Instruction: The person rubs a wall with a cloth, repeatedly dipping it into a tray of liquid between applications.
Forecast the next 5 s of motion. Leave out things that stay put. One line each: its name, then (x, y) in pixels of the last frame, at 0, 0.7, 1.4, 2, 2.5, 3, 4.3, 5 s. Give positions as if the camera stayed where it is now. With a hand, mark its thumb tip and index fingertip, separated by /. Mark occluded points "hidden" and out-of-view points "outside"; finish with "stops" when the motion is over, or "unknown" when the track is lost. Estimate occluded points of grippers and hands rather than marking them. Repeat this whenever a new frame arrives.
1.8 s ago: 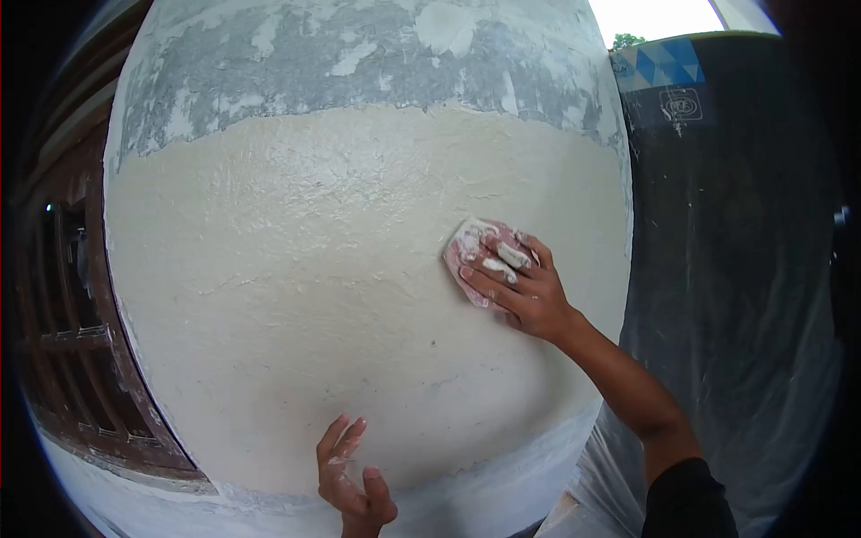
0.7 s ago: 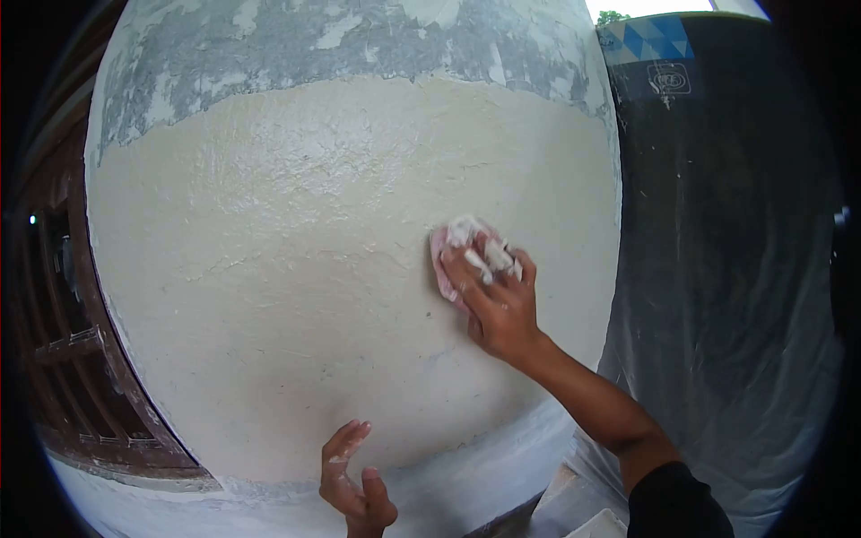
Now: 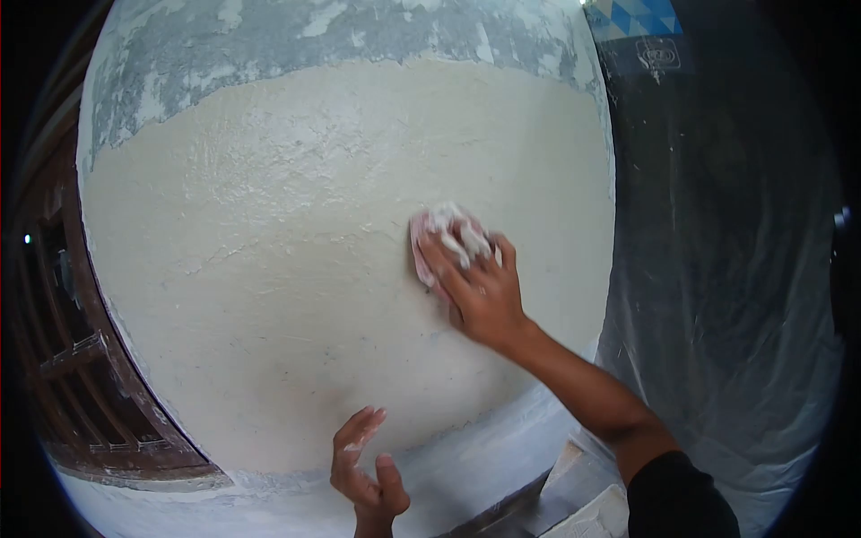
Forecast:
pink paint-smeared pad: (445, 247) (453, 207) (431, 209) (443, 318) (573, 393) (574, 519) (532, 504) (531, 511)
left hand: (379, 454)/(366, 431) (381, 449)/(373, 424) (396, 452)/(387, 429) (437, 444)/(434, 423) (525, 412)/(533, 391) (532, 489)/(547, 478) (503, 487)/(513, 479) (513, 481)/(523, 471)
right hand: (452, 272)/(427, 233) (453, 245)/(434, 203) (435, 239)/(413, 192) (449, 347)/(425, 321) (575, 407)/(571, 384) (569, 524)/(576, 512) (525, 509)/(536, 496) (535, 512)/(538, 509)

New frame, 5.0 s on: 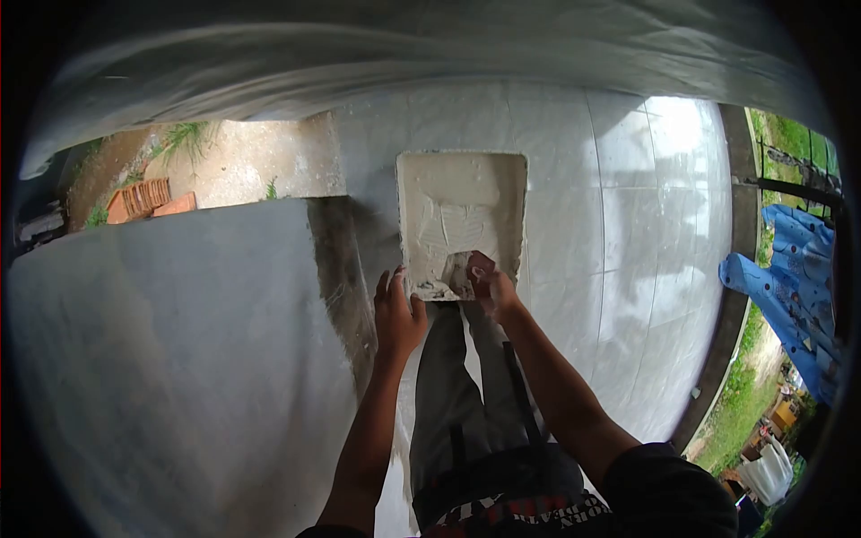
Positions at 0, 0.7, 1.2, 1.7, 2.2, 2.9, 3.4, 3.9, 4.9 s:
pink paint-smeared pad: (465, 273) (466, 232) (493, 452) hidden hidden hidden hidden hidden hidden
left hand: (413, 297)/(403, 269) (402, 434)/(306, 413) unknown
right hand: (473, 272)/(467, 259) (511, 237)/(442, 192) (568, 447)/(360, 427) unknown

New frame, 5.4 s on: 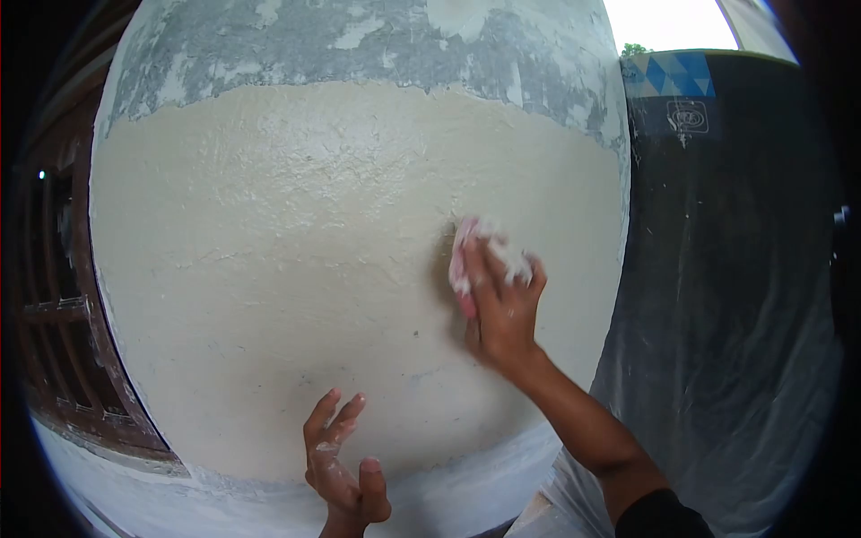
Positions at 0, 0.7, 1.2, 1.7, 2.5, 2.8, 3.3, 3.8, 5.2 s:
pink paint-smeared pad: (478, 264) (490, 280) (506, 224) (451, 302) (466, 307) (454, 283) (452, 274) (502, 229) (475, 220)
left hand: (367, 454)/(349, 419) (345, 458)/(324, 419) (355, 461)/(336, 421) (346, 474)/(328, 440) (339, 468)/(313, 429) (348, 471)/(326, 432) (336, 468)/(319, 432) (377, 460)/(366, 425) (363, 456)/(357, 435)
right hand: (472, 289)/(465, 237) (491, 306)/(478, 262) (503, 263)/(498, 208) (449, 332)/(438, 284) (464, 334)/(450, 296) (460, 313)/(444, 268) (457, 299)/(442, 257) (492, 265)/(495, 214) (470, 258)/(471, 202)

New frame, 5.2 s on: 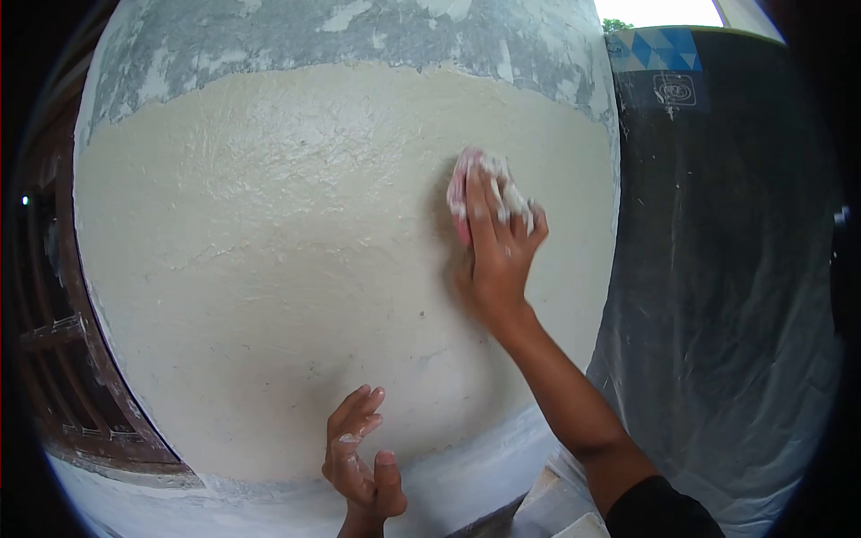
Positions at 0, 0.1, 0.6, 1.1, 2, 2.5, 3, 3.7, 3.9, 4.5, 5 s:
pink paint-smeared pad: (476, 195) (444, 217) (454, 293) (515, 222) (500, 178) (560, 399) (598, 462) outside outside outside outside
left hand: (384, 446)/(375, 425) (384, 448)/(377, 426) (394, 455)/(380, 427) (416, 455)/(400, 423) (508, 509)/(483, 486) (563, 469)/(558, 451) (578, 451)/(577, 438) (513, 520)/(518, 504) (520, 521)/(517, 504) (520, 527)/(519, 504) (531, 537)/(538, 511)
right hand: (473, 235)/(472, 177) (446, 253)/(439, 201) (460, 316)/(444, 286) (508, 253)/(510, 210) (490, 215)/(490, 164) (558, 426)/(553, 401) (587, 485)/(596, 453) outside outside outside outside

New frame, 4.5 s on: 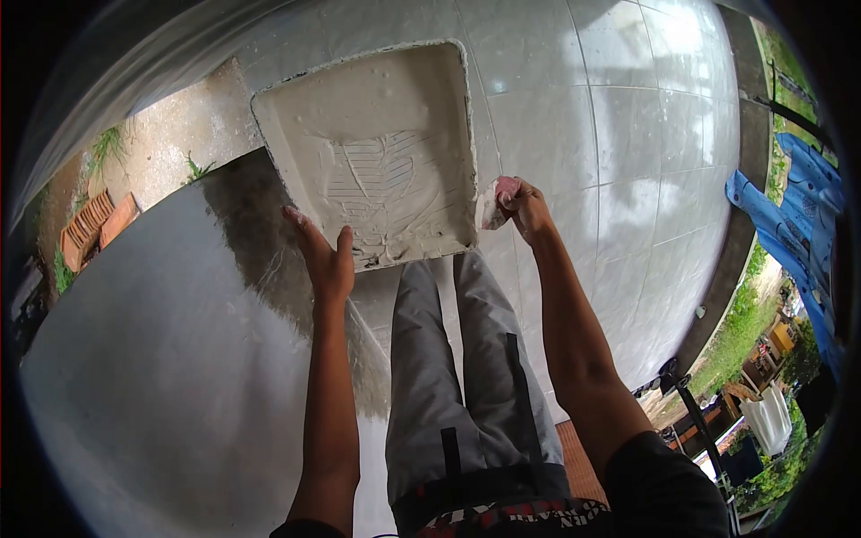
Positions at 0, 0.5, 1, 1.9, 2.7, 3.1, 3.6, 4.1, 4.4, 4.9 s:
pink paint-smeared pad: (495, 203) (490, 183) (494, 174) (350, 193) (374, 205) (382, 199) (416, 182) (457, 262) (459, 252) hidden
left hand: (344, 226)/(289, 208) (382, 236)/(315, 204) (409, 231)/(352, 186) (356, 256)/(298, 225) (327, 288)/(277, 260) unknown
right hand: (501, 199)/(495, 183) (499, 196)/(506, 186) (507, 200)/(478, 195) (349, 213)/(332, 195) (375, 235)/(361, 221) (384, 226)/(366, 211) (415, 203)/(398, 186) (485, 256)/(456, 243) (498, 237)/(439, 229) unknown

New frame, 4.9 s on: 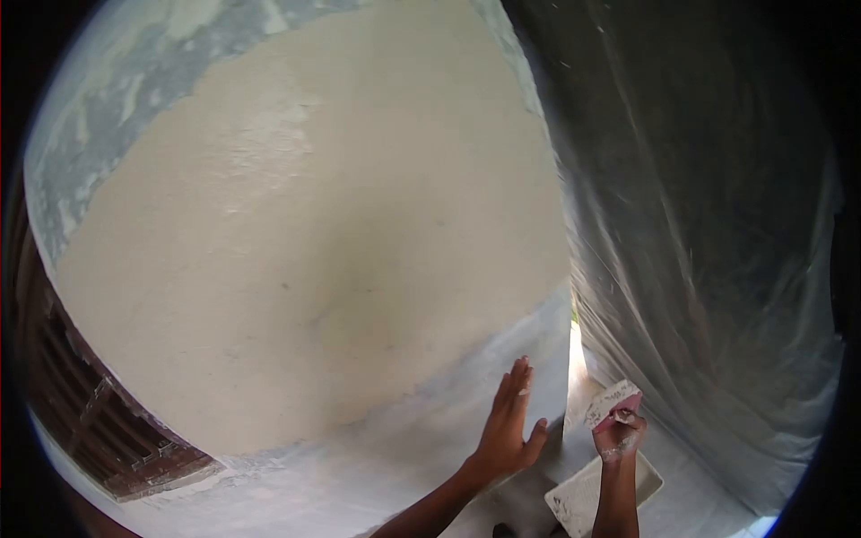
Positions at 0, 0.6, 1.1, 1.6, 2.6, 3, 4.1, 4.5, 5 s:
pink paint-smeared pad: (613, 405) (482, 319) (377, 187) (395, 160) (375, 141) (421, 153) (415, 102) (352, 93) (368, 58)
left hand: (543, 419)/(529, 369) (405, 436)/(358, 385) (382, 404)/(319, 362) (388, 395)/(324, 360) (387, 392)/(320, 353) (397, 390)/(330, 352) (352, 271)/(285, 229) (339, 248)/(276, 201) (332, 320)/(272, 259)
right hand: (621, 416)/(621, 385) (503, 345)/(494, 303) (403, 212)/(357, 216) (418, 189)/(382, 192) (410, 157)/(366, 177) (428, 188)/(405, 195) (430, 130)/(402, 125) (381, 122)/(336, 121) (389, 76)/(346, 82)

